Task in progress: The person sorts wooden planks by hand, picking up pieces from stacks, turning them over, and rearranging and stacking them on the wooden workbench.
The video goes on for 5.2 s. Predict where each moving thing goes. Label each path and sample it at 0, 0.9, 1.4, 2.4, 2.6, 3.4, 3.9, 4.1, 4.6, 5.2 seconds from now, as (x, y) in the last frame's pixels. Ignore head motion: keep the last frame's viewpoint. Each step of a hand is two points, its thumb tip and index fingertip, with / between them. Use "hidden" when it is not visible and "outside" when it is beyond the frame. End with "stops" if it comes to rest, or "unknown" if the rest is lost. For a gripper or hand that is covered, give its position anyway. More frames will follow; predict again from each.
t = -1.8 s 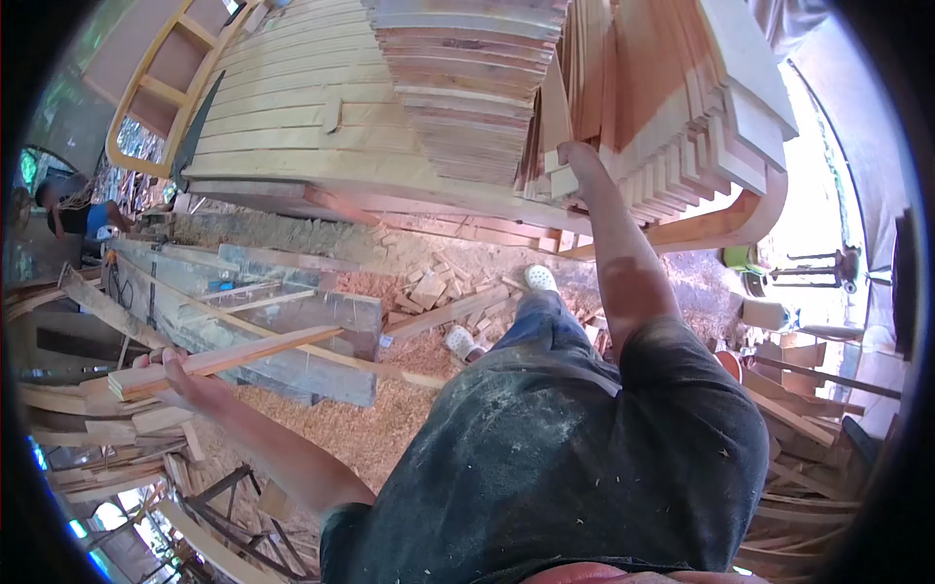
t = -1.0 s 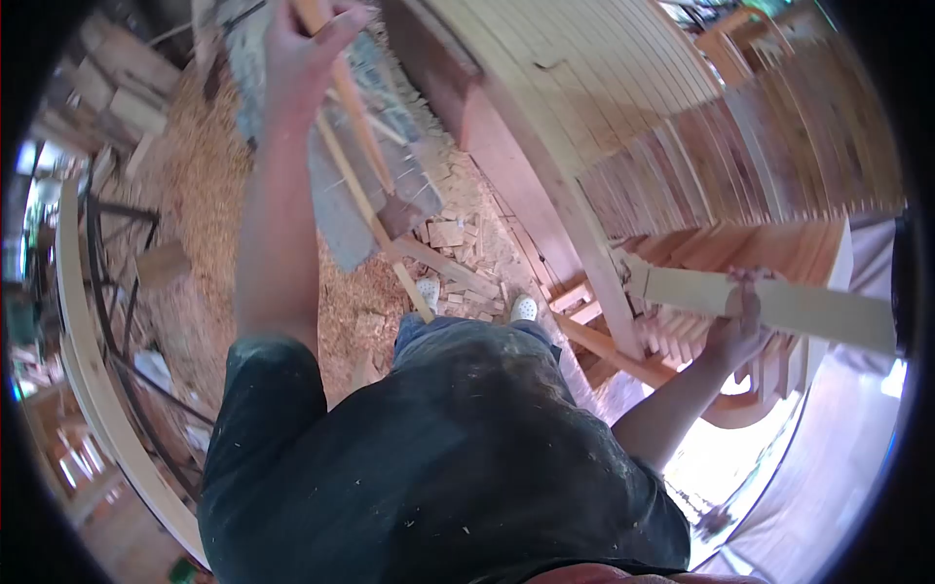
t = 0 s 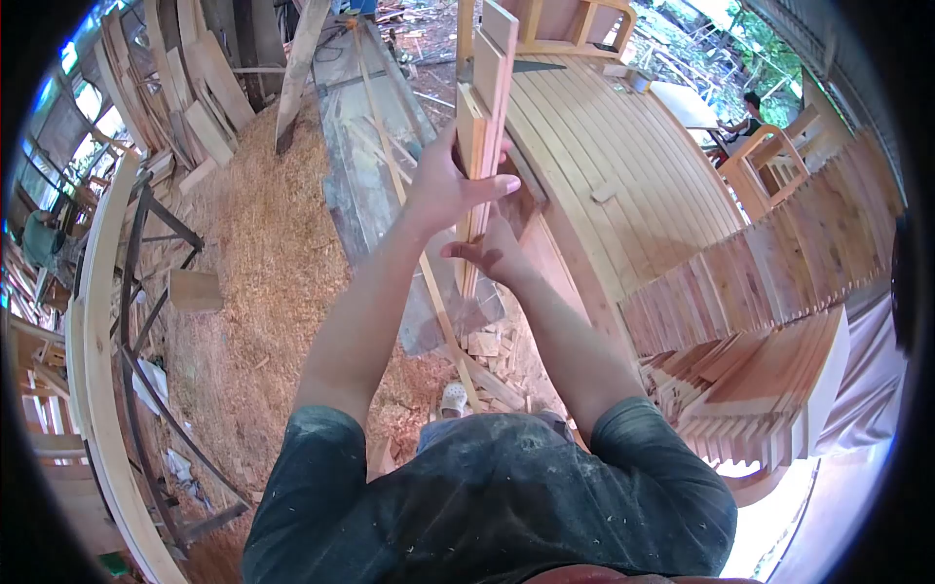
short yellowish wooden plank: (470, 161) (484, 172) (679, 150) (855, 250) (855, 231) (889, 247) (891, 246) (892, 243) (891, 245) (862, 276)
long pale wooden planks: (492, 124) (493, 139) (697, 121) (863, 254) (864, 234) (894, 251) (896, 248) (897, 247) (896, 249) (875, 285)
left hand: (515, 183)/(492, 134) (531, 216)/(519, 166) (716, 180)/(693, 111) unknown
right hand: (437, 255)/(471, 191) (477, 263)/(489, 218) (632, 289)/(644, 282) (890, 259)/(881, 249) (889, 246)/(882, 238) (895, 237)/(885, 226) (897, 240)/(883, 230) (896, 236)/(882, 226) (897, 239)/(883, 230) (888, 283)/(880, 286)

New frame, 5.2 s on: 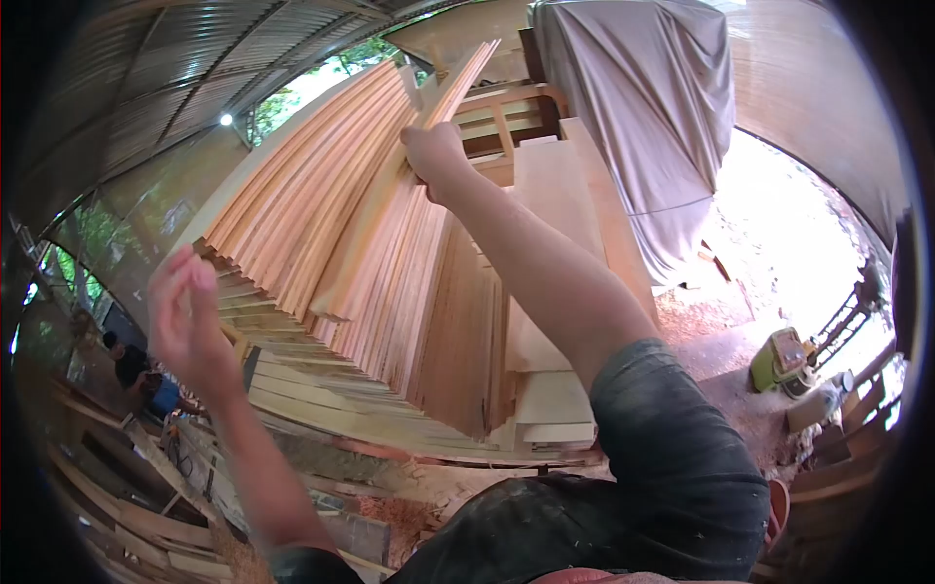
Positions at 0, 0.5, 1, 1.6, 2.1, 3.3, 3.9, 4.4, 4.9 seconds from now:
short yellowish wooden plank: (383, 204) (482, 271) (474, 289) (466, 305) (465, 372) (382, 435) (302, 408) (386, 430) (386, 430)
long pale wooden planks: (409, 161) (495, 223) (485, 262) (540, 288) (568, 299) (503, 217) (560, 279) (581, 315) (562, 295)
left hand: (212, 279)/(194, 252) (487, 352)/(466, 296) (474, 361)/(465, 316) (477, 378)/(461, 341) (476, 468)/(455, 441) (379, 513)/(354, 490) (355, 458)/(333, 442) (457, 482)/(453, 478) (516, 414)/(509, 418)
right hand: (402, 132)/(424, 138) (479, 202)/(501, 213) (483, 212)/(492, 235) (516, 224)/(523, 236) (534, 254)/(551, 235) (550, 268)/(564, 248) (549, 279)/(566, 262) (547, 292)/(569, 258) (544, 299)/(560, 264)

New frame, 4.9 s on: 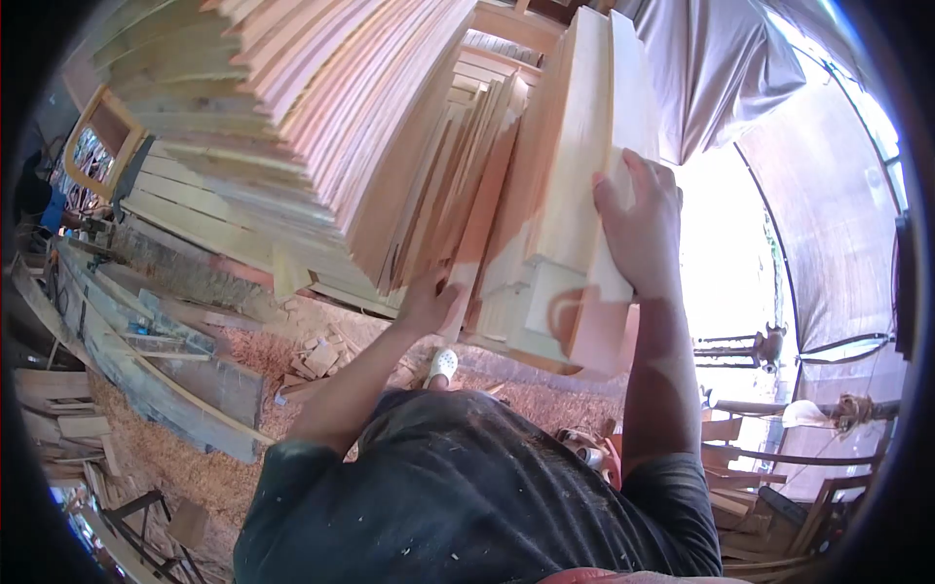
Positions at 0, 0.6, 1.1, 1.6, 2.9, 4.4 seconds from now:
long pale wooden planks: (621, 190) (638, 193) (619, 214) (607, 172) (622, 231) (623, 189)
thin whitish wooden plank: (479, 212) (566, 155) (623, 110) (183, 232) (256, 223) (256, 223)
narrow tan wooden plank: hidden hidden hidden hidden (459, 194) (369, 224)
left hand: (461, 288)/(448, 290) (564, 208)/(548, 221) (496, 269)/(486, 249) (138, 338)/(146, 319) (459, 232)/(449, 222) (327, 371)/(335, 343)
right hand: (601, 183)/(631, 155) (640, 176)/(643, 160) (626, 183)/(627, 171) (625, 172)/(635, 157) stops

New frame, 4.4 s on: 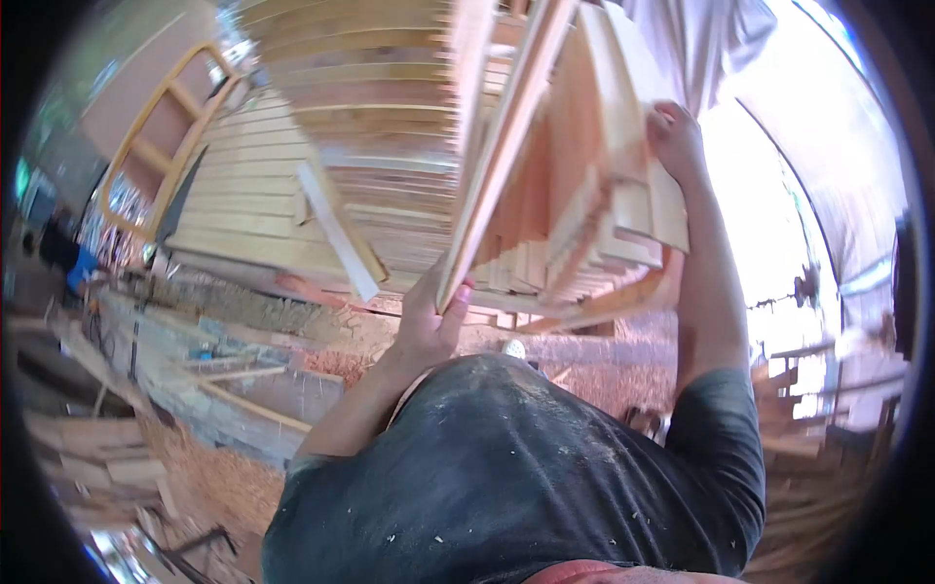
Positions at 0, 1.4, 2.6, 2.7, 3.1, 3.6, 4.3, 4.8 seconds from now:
long pale wooden planks: (653, 124) (660, 167) (626, 115) stops
narrow tan wooden plank: (504, 146) (342, 236) stops
small bunch of pale wooden slats: hidden (493, 192) (495, 234) (489, 243) (506, 192) (285, 223) (211, 352) (261, 288)
left hand: (464, 290)/(468, 265) (506, 277)/(499, 279) (492, 269)/(500, 263) (484, 281)/(493, 272) (460, 318)/(459, 257) (331, 368)/(312, 321) (271, 399)/(263, 388) (351, 391)/(336, 389)
right hand: (651, 117)/(655, 109) (648, 114)/(656, 108) (670, 110)/(680, 94) (655, 121)/(662, 102) (504, 178)/(500, 176) (253, 363)/(226, 294) (239, 438)/(221, 414) (254, 364)/(251, 340)

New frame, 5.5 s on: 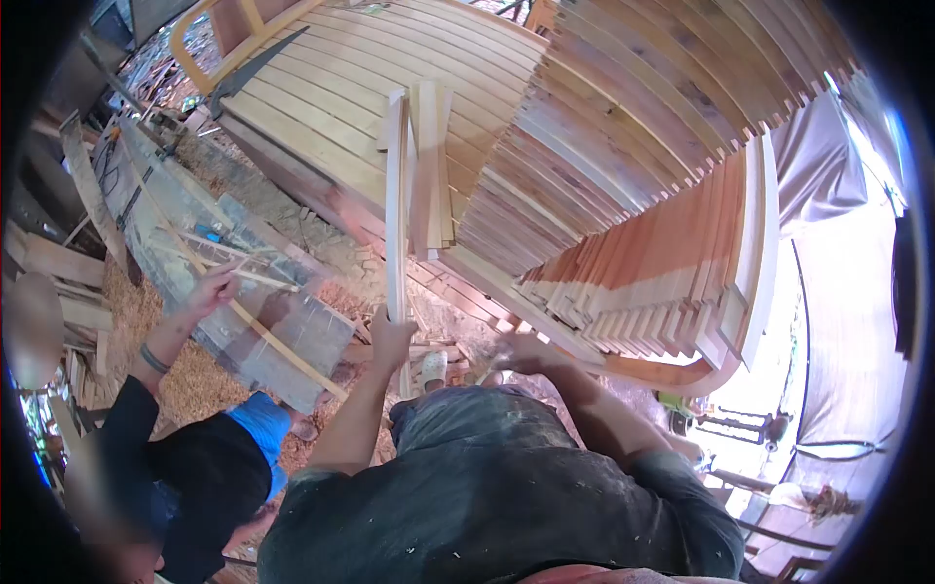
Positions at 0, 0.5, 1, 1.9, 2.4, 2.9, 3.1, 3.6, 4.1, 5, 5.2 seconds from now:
small bunch of pale wooden slats: (397, 219) (434, 164) (416, 188) stops
thick bunch of long wooden slats: hidden hidden (625, 217) (641, 236) (580, 304) (654, 317) (607, 288) (223, 221) (190, 250) (320, 125) (372, 102)
left hand: (413, 324)/(400, 315) (448, 240)/(423, 224) (599, 286)/(581, 271) (610, 303)/(595, 281) (493, 390)/(484, 358) (479, 381)/(487, 344) (442, 353)/(440, 310) (299, 347)/(267, 308) (290, 342)/(257, 311) (398, 282)/(372, 236) (443, 275)/(425, 223)
right hand: (492, 368)/(496, 346) (559, 412)/(567, 408) (587, 423)/(588, 420) (589, 407)/(582, 402) (568, 287)/(555, 286) (597, 377)/(593, 295) (514, 383)/(508, 288) (230, 363)/(206, 332) (221, 374)/(200, 338) (314, 289)/(316, 169) (421, 338)/(417, 228)

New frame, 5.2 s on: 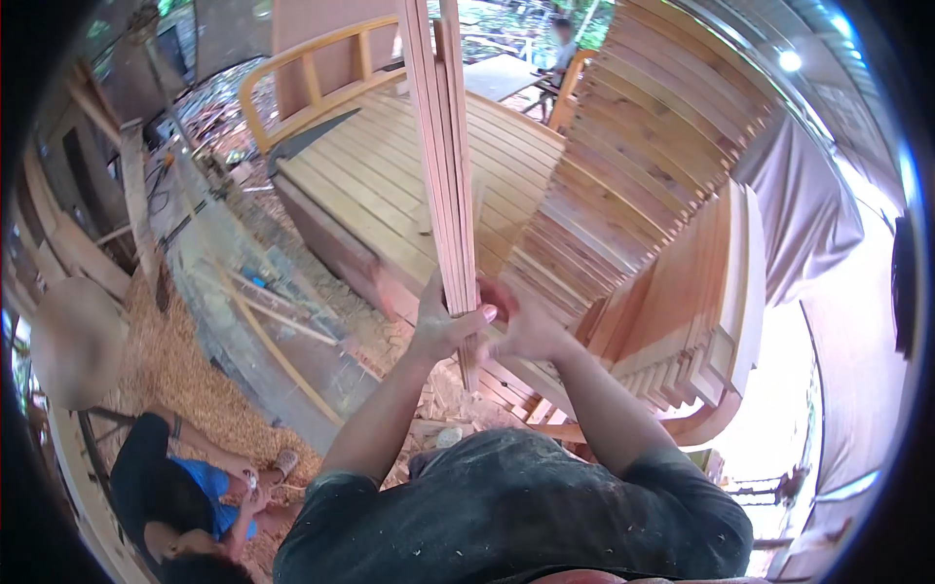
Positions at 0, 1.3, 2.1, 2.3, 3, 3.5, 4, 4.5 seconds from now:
thick bunch of long wooden slats: (446, 182) (769, 306) (769, 329) (773, 326) (767, 300) (770, 297) (794, 306) (787, 292)
left hand: (488, 311)/(475, 275) (700, 346)/(695, 319) (706, 352)/(702, 327) (713, 375)/(735, 338) (710, 395)/(739, 365) (710, 397)/(738, 366) (758, 360)/(750, 328) (756, 387)/(756, 375)
right hand: (469, 355)/(469, 279) (767, 302)/(764, 315) (762, 303)/(764, 317) (762, 298)/(767, 310) (765, 290)/(766, 303) (768, 286)/(768, 302) (799, 281)/(780, 296) (798, 287)/(767, 292)

